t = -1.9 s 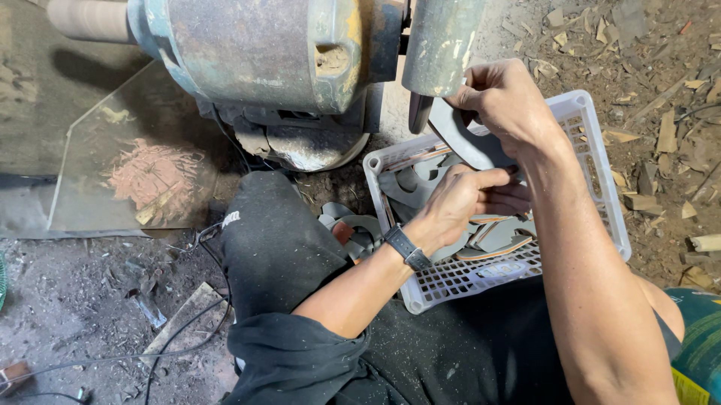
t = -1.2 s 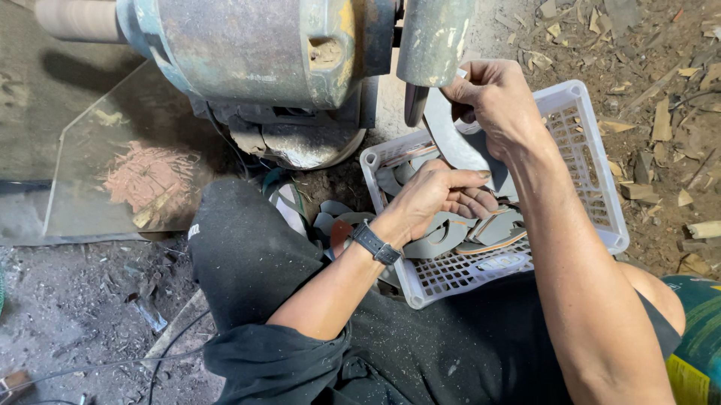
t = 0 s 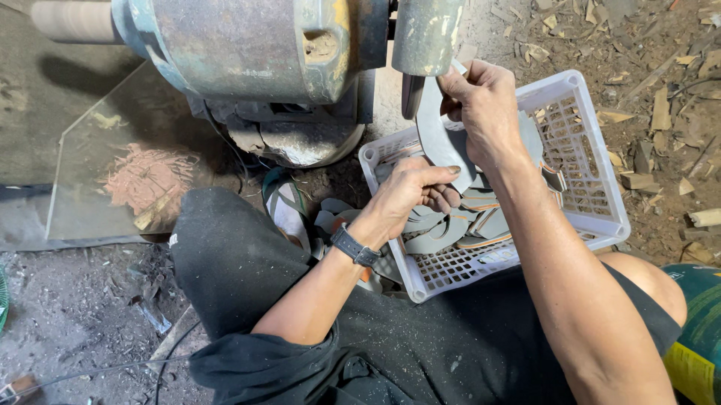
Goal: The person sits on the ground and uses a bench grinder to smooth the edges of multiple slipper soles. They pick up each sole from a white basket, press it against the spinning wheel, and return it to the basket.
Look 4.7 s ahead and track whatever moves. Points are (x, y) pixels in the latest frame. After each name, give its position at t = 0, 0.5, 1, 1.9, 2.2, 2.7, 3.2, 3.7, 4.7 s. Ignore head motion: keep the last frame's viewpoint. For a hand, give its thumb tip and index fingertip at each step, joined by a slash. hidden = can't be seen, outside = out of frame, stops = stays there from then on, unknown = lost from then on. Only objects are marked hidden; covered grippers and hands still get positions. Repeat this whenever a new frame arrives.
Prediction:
grey curved sole piece with orange layer: (436, 137) (439, 137) (437, 130) (438, 113) (437, 107) (434, 113) (431, 128) (442, 133) (489, 157)
left hand: (451, 171)/(456, 183) (476, 172)/(487, 190) (465, 164)/(469, 187) (450, 143)/(454, 157) (447, 137)/(449, 149) (447, 151)/(452, 165) (455, 162)/(461, 170) (482, 171)/(490, 181) (483, 214)/(475, 219)
right hand: (438, 70)/(442, 85) (436, 73)/(442, 94) (444, 62)/(443, 77) (463, 24)/(456, 52) (468, 16)/(459, 41) (459, 32)/(450, 59) (445, 49)/(441, 71) (435, 68)/(435, 86) (450, 142)/(453, 126)

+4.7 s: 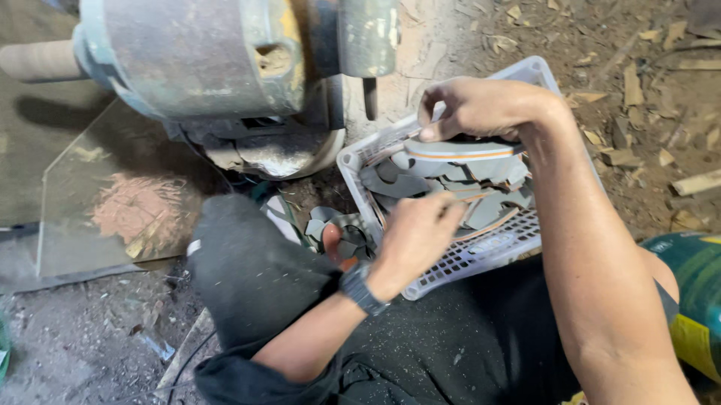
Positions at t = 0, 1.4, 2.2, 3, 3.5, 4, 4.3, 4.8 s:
grey curved sole piece with orange layer: (462, 149) (447, 139) (411, 129) (405, 130) (406, 134) (406, 183) (380, 268) hidden
left hand: (462, 205)/(456, 210) (450, 212)/(441, 183) (410, 145)/(422, 145) (405, 142)/(420, 140) (403, 147)/(417, 144) (394, 194)/(396, 174) (372, 252)/(386, 238) (410, 232)/(406, 217)
right hand: (423, 138)/(424, 122) (463, 103)/(449, 106) (424, 105)/(426, 96) (418, 102)/(419, 92) (419, 108)/(419, 100) (429, 169)/(423, 164) (433, 199)/(432, 176) (408, 185)/(427, 175)

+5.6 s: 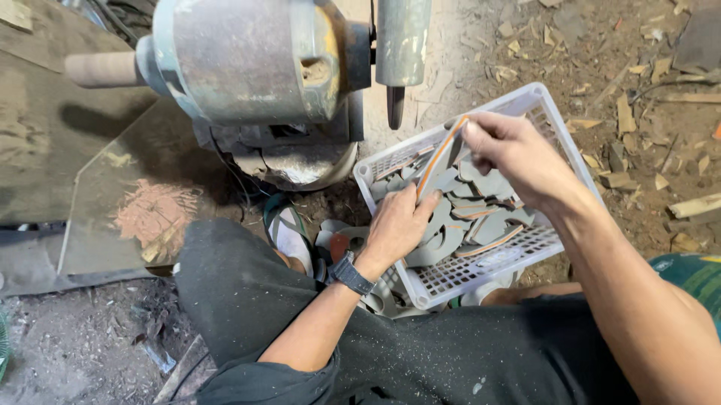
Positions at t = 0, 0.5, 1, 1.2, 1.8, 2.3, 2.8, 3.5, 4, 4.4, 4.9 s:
grey curved sole piece with orange layer: (440, 160) (424, 149) (417, 143) (417, 139) (417, 134) (414, 145) (415, 152) (418, 139) (417, 142) (414, 150) (429, 162)
left hand: (436, 196)/(425, 195) (441, 167)/(456, 173) (436, 148)/(446, 148) (434, 142)/(446, 140) (435, 136)/(447, 135) (432, 155)/(445, 153) (434, 165)/(445, 164) (435, 143)/(447, 140) (435, 149)/(449, 147) (435, 162)/(449, 164) (446, 196)/(440, 199)
right hand: (467, 131)/(454, 138) (427, 116)/(421, 119) (413, 99)/(407, 106) (412, 94)/(406, 100) (415, 90)/(406, 89) (409, 106)/(406, 111) (410, 113)/(410, 124) (415, 98)/(405, 95) (412, 100)/(405, 102) (410, 113)/(407, 121) (433, 138)/(423, 150)

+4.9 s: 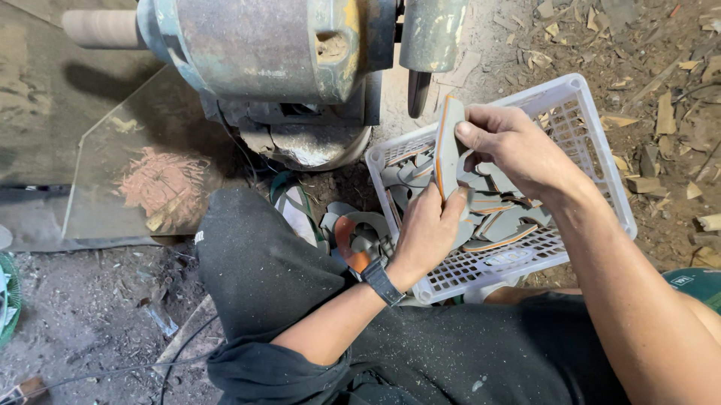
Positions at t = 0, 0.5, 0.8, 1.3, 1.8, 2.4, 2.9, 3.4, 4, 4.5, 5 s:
grey curved sole piece with orange layer: (448, 152) (450, 149) (435, 134) (432, 137) (462, 145) (447, 136) (448, 129) (446, 134) (444, 141) (478, 140) (484, 129)
left hand: (463, 190)/(455, 191) (467, 178)/(470, 178) (458, 151)/(471, 153) (453, 151)/(466, 153) (428, 155)/(462, 161) (431, 160)/(450, 156) (430, 147)/(447, 141) (429, 157)/(447, 149) (429, 164)/(445, 156) (489, 179)/(497, 167) (509, 159)/(515, 156)
right hand: (456, 127)/(443, 139) (460, 118)/(449, 125) (435, 92)/(428, 101) (432, 93)/(427, 108) (463, 105)/(453, 102) (439, 94)/(432, 95) (443, 82)/(435, 79) (439, 93)/(434, 92) (437, 100)/(430, 101) (460, 92)/(451, 107) (446, 97)/(447, 112)

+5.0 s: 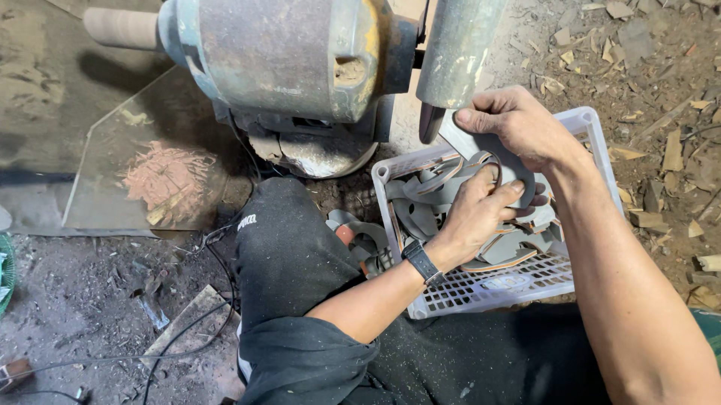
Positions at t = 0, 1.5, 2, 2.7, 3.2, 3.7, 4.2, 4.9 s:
grey curved sole piece with orange layer: (496, 152) (476, 165) (462, 157) (467, 151) (468, 196) (492, 166) (488, 157) (485, 156)
left hand: (519, 184)/(524, 181) (471, 198)/(478, 196) (450, 191)/(457, 189) (427, 190)/(428, 175) (444, 180)/(461, 193) (489, 198)/(497, 204) (494, 176)/(503, 169) (495, 176)/(507, 174)
right hand: (460, 118)/(460, 132) (459, 115)/(450, 117) (457, 106)/(447, 104) (487, 144)/(475, 139) (471, 206)/(463, 172) (479, 125)/(468, 122) (454, 109)/(446, 110) (454, 109)/(449, 114)

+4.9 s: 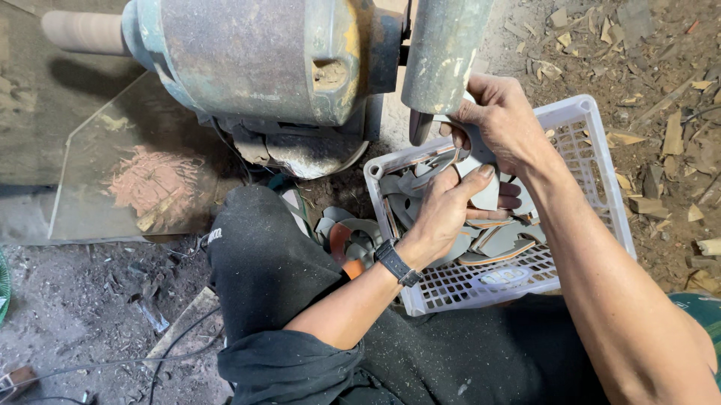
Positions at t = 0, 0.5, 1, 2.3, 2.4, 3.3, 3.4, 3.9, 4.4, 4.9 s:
grey curved sole piece with orange layer: (479, 149) (477, 159) (487, 150) (486, 133) (484, 133) (474, 146) (473, 146) (463, 151) (447, 146) (447, 134)
left hand: (489, 169)/(502, 166) (486, 182)/(501, 182) (478, 195)/(453, 166) (545, 139)/(552, 126) (543, 139)/(549, 125) (520, 172)/(538, 177) (518, 172)/(533, 176) (497, 181)/(508, 186) (473, 179)/(480, 192) (460, 171)/(465, 184)
right hand: (445, 101)/(440, 106) (444, 112)/(439, 120) (496, 109)/(490, 121) (469, 106)/(457, 94) (467, 107)/(456, 94) (463, 106)/(455, 106) (458, 100)/(452, 104) (452, 89)/(455, 105) (457, 79)/(457, 99) (464, 62)/(463, 88)

